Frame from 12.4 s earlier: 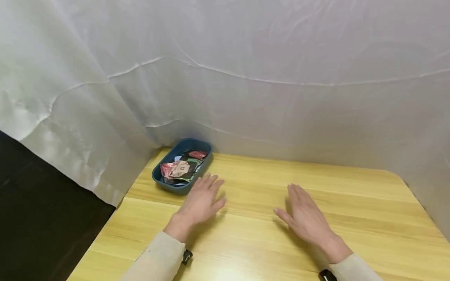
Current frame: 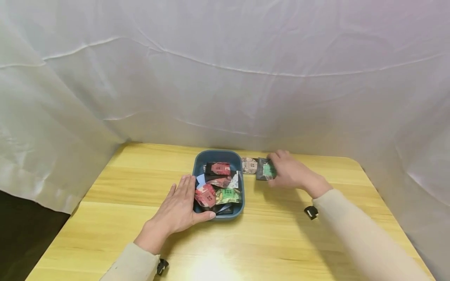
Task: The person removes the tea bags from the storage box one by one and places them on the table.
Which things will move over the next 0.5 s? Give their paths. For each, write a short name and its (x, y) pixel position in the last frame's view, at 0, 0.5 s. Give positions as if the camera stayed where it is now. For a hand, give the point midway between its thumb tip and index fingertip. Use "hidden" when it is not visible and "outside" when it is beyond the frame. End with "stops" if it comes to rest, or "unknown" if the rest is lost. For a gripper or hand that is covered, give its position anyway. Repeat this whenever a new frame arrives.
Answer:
green and black tea bag: (266, 169) (279, 164)
right hand: (270, 170) (282, 163)

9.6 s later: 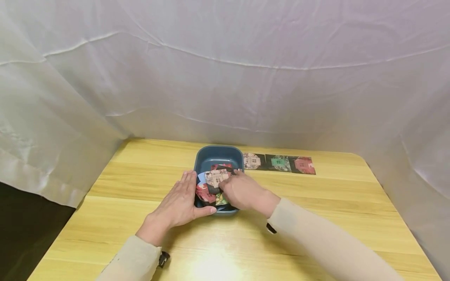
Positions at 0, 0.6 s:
right hand: (225, 193) (221, 182)

